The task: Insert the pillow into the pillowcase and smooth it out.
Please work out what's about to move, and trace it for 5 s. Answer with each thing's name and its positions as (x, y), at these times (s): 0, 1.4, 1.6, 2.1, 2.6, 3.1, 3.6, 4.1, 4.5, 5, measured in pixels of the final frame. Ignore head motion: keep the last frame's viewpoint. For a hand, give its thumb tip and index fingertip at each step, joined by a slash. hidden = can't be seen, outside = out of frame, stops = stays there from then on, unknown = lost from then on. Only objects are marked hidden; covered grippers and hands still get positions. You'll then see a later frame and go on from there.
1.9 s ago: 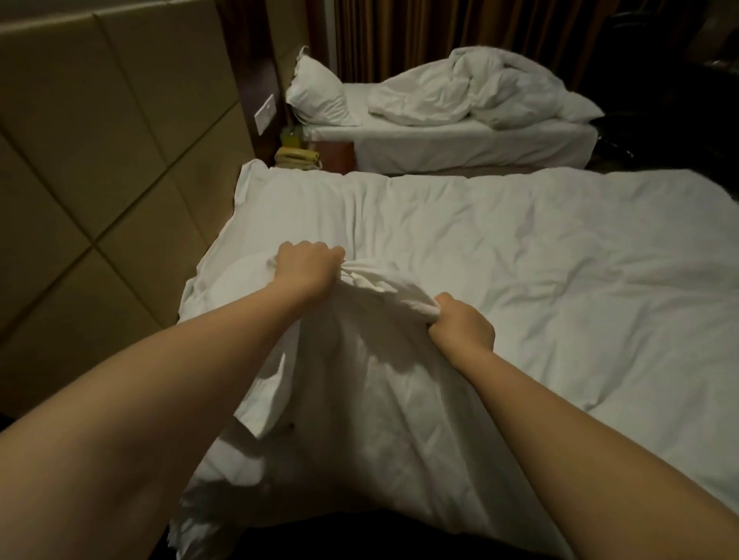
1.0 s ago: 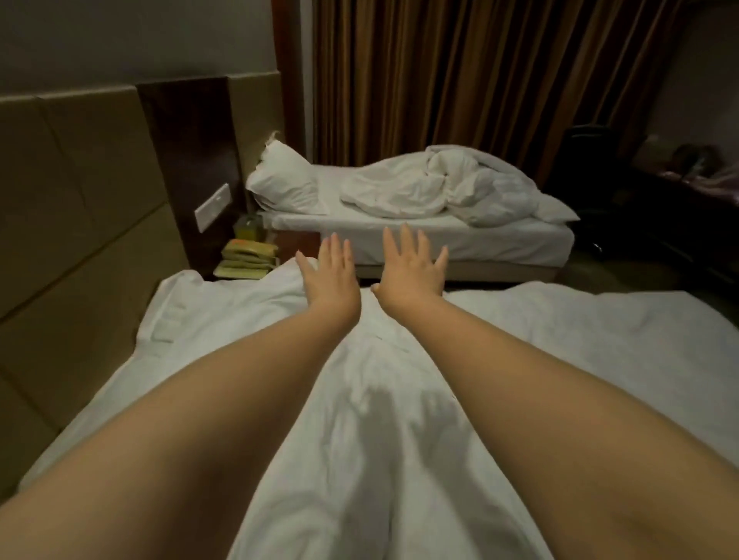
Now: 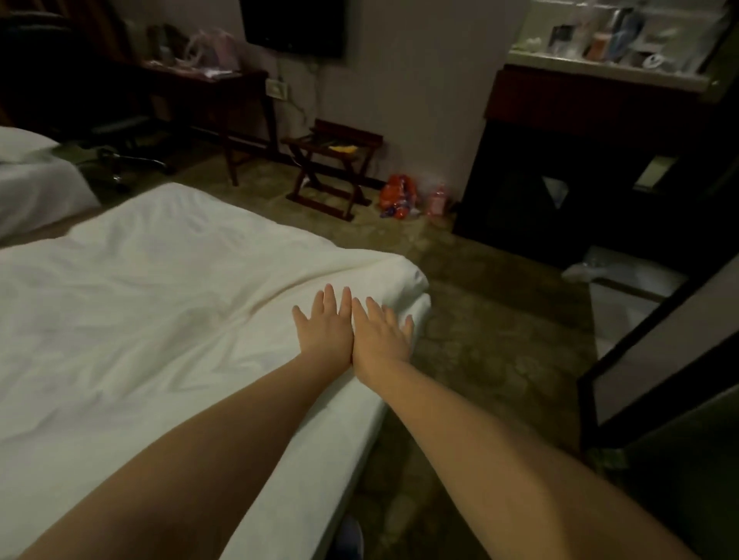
white duvet: (81, 335) (265, 328) (268, 358) (234, 333) (180, 344) (185, 332) (177, 330) (146, 330) (150, 321) (160, 292)
left hand: (352, 325)/(344, 281) (415, 316)/(411, 326) (431, 321)/(426, 327) (392, 289)/(368, 269) (359, 308)/(323, 283) (307, 308)/(289, 294) (335, 305)/(302, 272) (284, 257)/(275, 256) (286, 232)/(277, 230) (306, 197)/(290, 167)
right hand: (354, 330)/(355, 290) (427, 301)/(421, 305) (440, 299)/(432, 303) (391, 250)/(383, 257) (306, 212)/(301, 220) (367, 306)/(340, 301) (309, 226)/(304, 232) (308, 222)/(289, 218) (303, 216)/(298, 228) (288, 130)/(284, 142)

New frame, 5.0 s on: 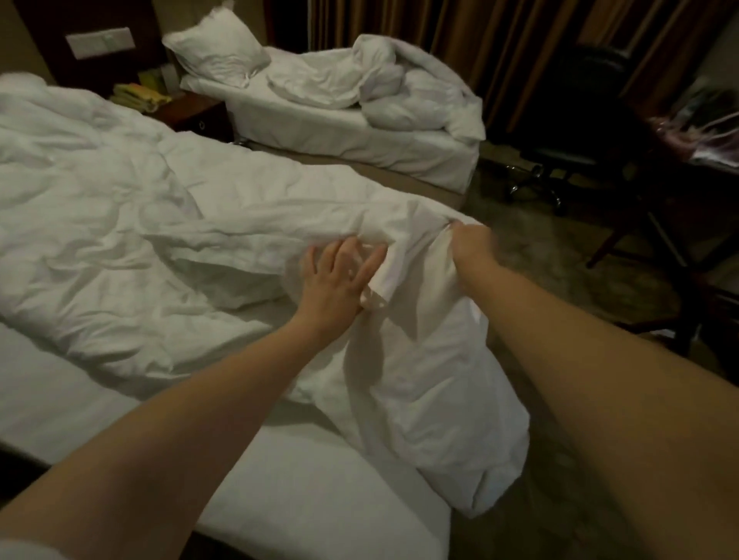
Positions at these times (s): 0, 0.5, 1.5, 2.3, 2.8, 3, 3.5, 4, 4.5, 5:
white duvet: (208, 231) (351, 236) (425, 164) (431, 164) (437, 196) (432, 204) (457, 200) (499, 149) (533, 124) (551, 129)
left hand: (364, 293)/(374, 248) (521, 225)/(506, 236) (479, 153)/(473, 165) (461, 178)/(455, 182) (489, 238)/(479, 239) (481, 251)/(472, 254) (491, 242)/(488, 248) (524, 185)/(523, 191) (548, 145)/(548, 149) (576, 141)/(570, 143)
right hand: (455, 218)/(459, 230) (455, 333)/(460, 299) (527, 187)/(530, 202) (521, 219)/(524, 227) (498, 243)/(496, 252) (482, 258)/(478, 278) (500, 244)/(496, 249) (529, 192)/(532, 191) (557, 152)/(557, 154) (574, 147)/(584, 153)

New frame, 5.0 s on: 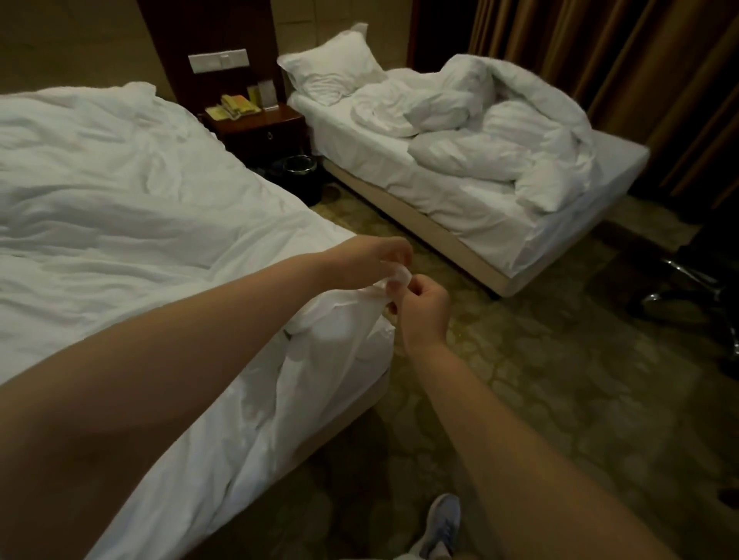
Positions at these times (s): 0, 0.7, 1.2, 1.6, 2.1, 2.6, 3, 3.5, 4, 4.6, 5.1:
white duvet: (115, 231) (70, 239) (90, 218) (103, 209) (97, 208) (164, 216) (229, 199) (241, 213) (153, 242) (280, 178) (352, 256)
left hand: (403, 268)/(406, 266) (361, 269)/(367, 264) (367, 261)/(375, 261) (375, 253)/(377, 249) (348, 238)/(355, 239) (319, 257)/(301, 235) (327, 200)/(322, 212) (389, 242)/(382, 237) (271, 349)/(270, 340) (480, 244)/(464, 201) (513, 386)/(482, 356)
right hand: (389, 277)/(392, 299) (359, 278)/(370, 295) (364, 264)/(372, 283) (374, 257)/(383, 261) (343, 243)/(338, 254) (365, 175)/(372, 182) (469, 141)/(466, 143) (469, 198)/(471, 198) (391, 256)/(388, 260) (577, 205)/(574, 220) (538, 315)/(542, 329)

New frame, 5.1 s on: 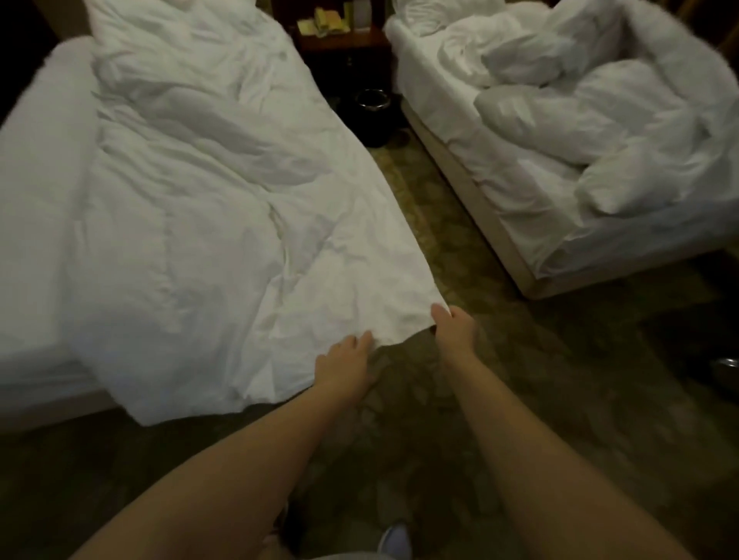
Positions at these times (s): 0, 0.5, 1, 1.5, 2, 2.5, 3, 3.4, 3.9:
white duvet: (231, 179) (219, 182) (195, 156) (226, 159) (228, 164) (227, 151) (148, 99) (76, 83) (100, 87)
left hand: (379, 368)/(370, 329) (395, 295)/(392, 271) (359, 237)/(354, 234) (377, 292)/(370, 279) (392, 272)/(382, 280) (410, 250)/(402, 259) (345, 163)/(364, 152) (228, 189)/(225, 159) (231, 167)/(244, 172)
right hand: (435, 306)/(430, 323) (473, 230)/(472, 229) (477, 180)/(474, 180) (473, 196)/(470, 199) (479, 199)/(478, 200) (370, 301)/(365, 292) (313, 204)/(318, 207) (267, 81)/(262, 87) (317, 102)/(317, 119)

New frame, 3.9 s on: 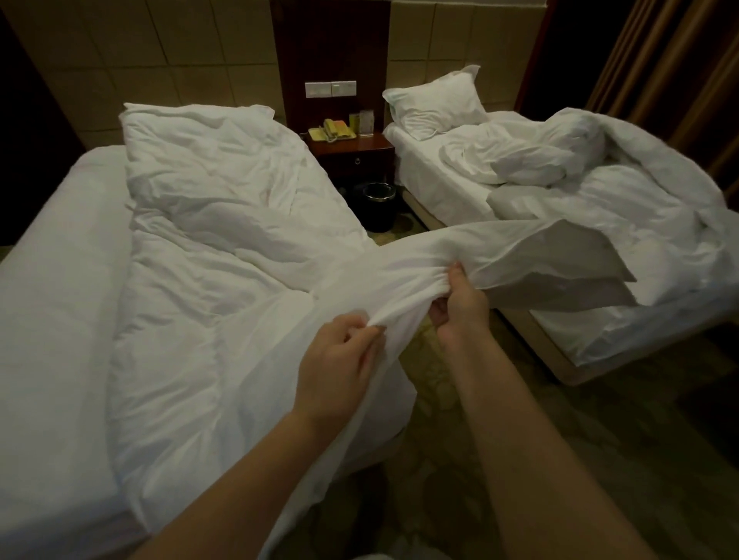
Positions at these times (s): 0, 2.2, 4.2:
white duvet: (237, 260) (213, 284) (8, 409)
left hand: (376, 337)/(377, 333) (374, 387)/(377, 366) outside
right hand: (447, 260)/(439, 271) (336, 409)/(330, 410) outside

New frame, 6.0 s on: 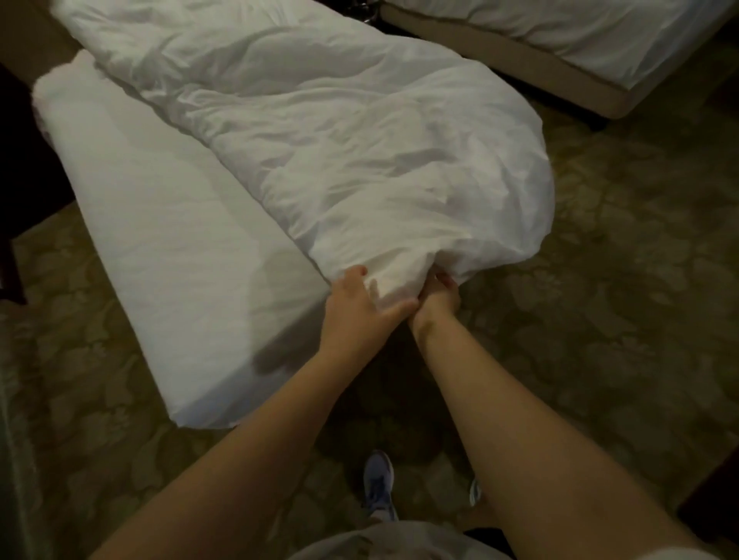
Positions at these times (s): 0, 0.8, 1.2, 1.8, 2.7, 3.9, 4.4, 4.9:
white duvet: (335, 115) (341, 131) (379, 73) (321, 106) (321, 106) (321, 106) (321, 106) outside
left hand: (403, 297)/(366, 279) (379, 399)/(379, 390) (508, 287)/(505, 300) (592, 80)/(580, 72) outside outside outside outside
right hand: (424, 275)/(425, 267) (436, 367)/(457, 316) (571, 270)/(596, 219) (670, 66)/(671, 39) outside outside outside outside

